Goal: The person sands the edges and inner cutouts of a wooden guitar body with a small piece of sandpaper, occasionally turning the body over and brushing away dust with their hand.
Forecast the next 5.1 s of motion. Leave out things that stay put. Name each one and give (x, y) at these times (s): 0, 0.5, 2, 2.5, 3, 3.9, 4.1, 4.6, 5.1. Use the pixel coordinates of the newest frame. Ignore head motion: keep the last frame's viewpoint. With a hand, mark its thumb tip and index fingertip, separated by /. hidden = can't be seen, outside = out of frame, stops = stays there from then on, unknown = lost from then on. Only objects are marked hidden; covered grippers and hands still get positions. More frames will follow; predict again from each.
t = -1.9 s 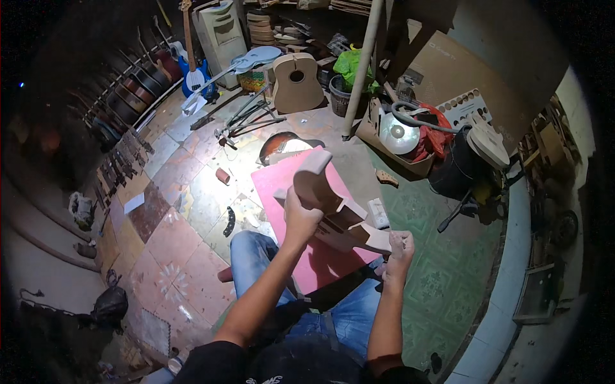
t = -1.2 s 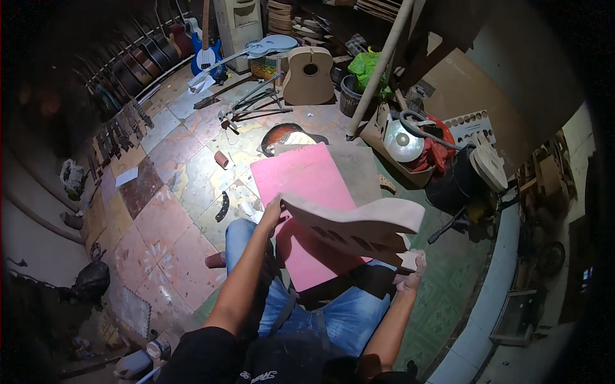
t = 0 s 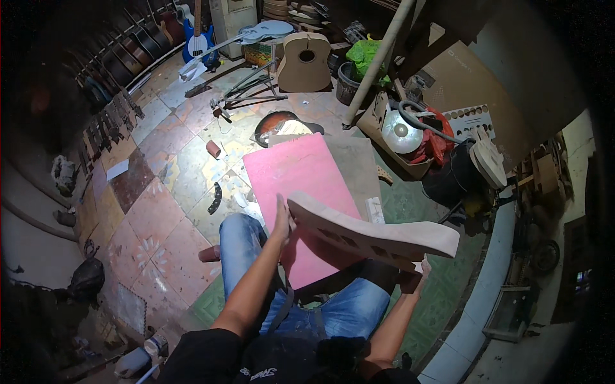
unfinished wooden electric guitar body: (370, 237) (367, 228) (298, 209) (371, 240) (390, 233) (382, 231) (391, 225) (392, 230) (388, 226)
small folded piece of sandpaper: hidden hidden (371, 256) (413, 230) (379, 246) (395, 234) (371, 238) (432, 206) (416, 214)
left hand: (279, 195)/(301, 197) (281, 204)/(295, 198) (258, 236)/(245, 205) (340, 264)/(340, 234) (352, 263)/(349, 232) (353, 263)/(352, 229) (359, 261)/(356, 228) stops
right hand: (428, 260)/(420, 247) (427, 256)/(415, 246) (362, 262)/(366, 248) (420, 246)/(422, 220) (402, 258)/(400, 236) (395, 252)/(392, 229) (393, 254)/(390, 231) (414, 231)/(416, 206) (418, 230)/(420, 204)

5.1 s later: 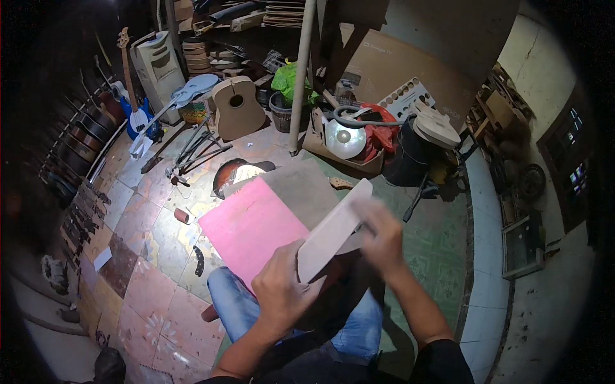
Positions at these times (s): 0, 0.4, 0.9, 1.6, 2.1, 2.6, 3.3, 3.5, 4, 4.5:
unfinished wooden electric guitar body: (332, 231) (335, 233) (335, 232) (335, 229) (339, 228) (330, 228) (327, 224) (331, 224) (334, 215) (331, 224)
small folded piece of sandpaper: (360, 210) (363, 207) (363, 202) (356, 213) (379, 203) (362, 215) (345, 207) (356, 192) (320, 232) (350, 204)
left hand: (323, 268)/(305, 241) (325, 270)/(307, 242) (324, 268)/(304, 244) (326, 265)/(307, 239) (323, 266)/(308, 237) (316, 264)/(298, 236) (318, 258)/(300, 229) (321, 261)/(303, 233) stops
right hand: (369, 222)/(359, 200) (362, 237)/(350, 217) (362, 228)/(353, 210) (363, 236)/(350, 219) (374, 224)/(364, 204) (370, 228)/(358, 210) (353, 237)/(340, 216) (356, 227)/(346, 203) (345, 243)/(326, 222) (361, 228)/(347, 205)

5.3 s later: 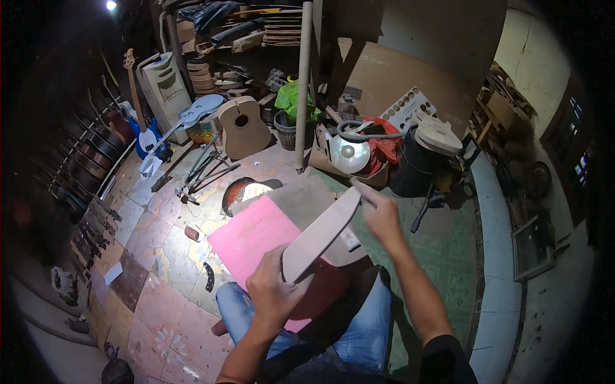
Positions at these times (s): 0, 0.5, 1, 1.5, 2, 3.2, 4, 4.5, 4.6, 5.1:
unfinished wooden electric guitar body: (320, 235) (300, 242) (258, 226) (289, 225) (292, 228) (321, 230) (328, 232) (329, 238) (323, 236) (291, 261)
small folded piece of sandpaper: (360, 188) (353, 202) (333, 210) (354, 205) (353, 212) (403, 215) (409, 223) hidden hidden hidden
left hand: (307, 271)/(287, 247) (284, 271)/(259, 246) (337, 237)/(318, 204) (245, 222)/(228, 214) (265, 222)/(245, 208) (272, 257)/(253, 247) (274, 253)/(262, 243) (250, 239)/(257, 236) (248, 239)/(249, 234) (291, 267)/(265, 246)
right hand: (363, 213)/(351, 193) (344, 224)/(346, 194) (312, 220)/(329, 200) (332, 218)/(347, 198) (332, 226)/(347, 203) (395, 224)/(396, 202) (402, 230)/(400, 211) (412, 235)/(403, 228) (401, 234)/(391, 232) (354, 249)/(347, 246)

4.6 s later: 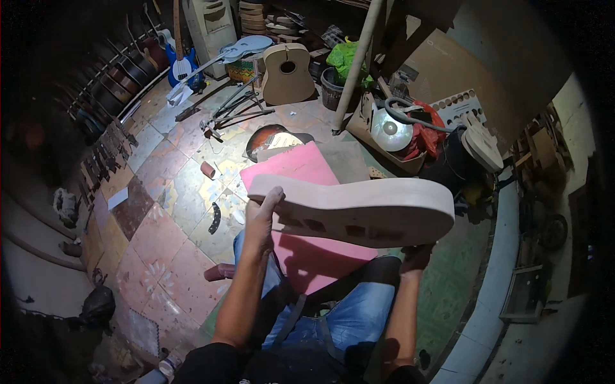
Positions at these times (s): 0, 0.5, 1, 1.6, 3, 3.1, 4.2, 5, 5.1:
unfinished wooden electric guitar body: (357, 211) (313, 227) (334, 230) (328, 232) (326, 224) (323, 224) (326, 226) stops
small folded piece of sandpaper: hidden hidden (344, 228) (366, 223) (366, 209) (348, 220) (363, 217) (369, 210) (355, 219)
left hand: (278, 193)/(279, 187) (319, 238)/(296, 206) (333, 244)/(307, 222) (334, 248)/(308, 228) (327, 239)/(301, 217) (326, 237)/(299, 217) (332, 241)/(305, 220) stops
right hand: (431, 234)/(421, 229) (377, 232)/(370, 226) (349, 251)/(345, 228) (365, 239)/(359, 220) (357, 231)/(351, 214) (351, 235)/(345, 217) (365, 230)/(362, 214) (364, 227)/(361, 211) (355, 233)/(351, 217)

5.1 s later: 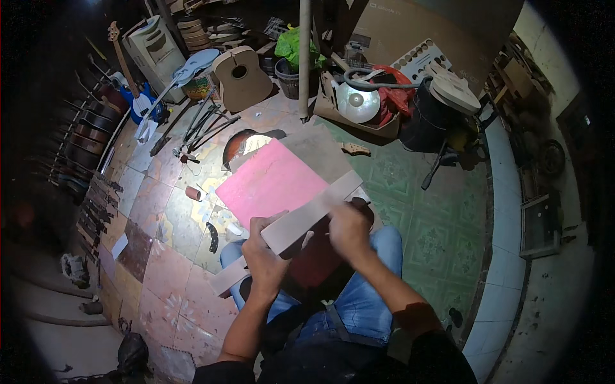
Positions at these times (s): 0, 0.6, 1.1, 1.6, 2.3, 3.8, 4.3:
unfinished wooden electric guitar body: (301, 221) (296, 222) (290, 225) (288, 224) (289, 224) (292, 219) (287, 219)
small folded piece of sandpaper: (332, 203) (326, 209) (323, 201) (343, 186) (339, 184) (309, 222) (303, 217)
left hand: (310, 235)/(278, 222) (307, 236)/(273, 221) (294, 241)/(263, 228) (288, 244)/(257, 232) (292, 243)/(259, 230) (289, 231)/(262, 223) (286, 232)/(261, 224)
right hand: (336, 217)/(327, 202) (346, 217)/(335, 203) (343, 211)/(330, 197) (351, 203)/(337, 184) (342, 208)/(330, 192) (322, 240)/(305, 216) (320, 238)/(301, 215)

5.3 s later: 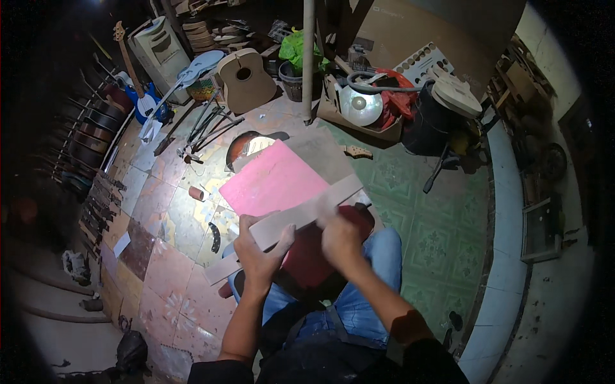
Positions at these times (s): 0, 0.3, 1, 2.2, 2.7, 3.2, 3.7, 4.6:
unfinished wooden electric guitar body: (296, 217) (292, 222) (293, 217) (277, 210) (270, 214) (270, 218) (271, 219) (283, 217)
small folded piece of sandpaper: (324, 209) (311, 213) (344, 186) (343, 216) (338, 219) (339, 222) (345, 223) (369, 212)
left hand: (289, 230)/(265, 221) (285, 233)/(262, 224) (280, 232)/(257, 223) (239, 191)/(215, 189) (237, 196)/(196, 196) (226, 200)/(211, 200) (240, 207)/(227, 203) (283, 238)/(254, 214)
right hand: (339, 223)/(327, 202) (333, 226)/(321, 208) (339, 210)/(330, 193) (323, 235)/(340, 214) (320, 238)/(337, 218) (321, 241)/(339, 221) (327, 243)/(348, 216) (356, 227)/(360, 204)

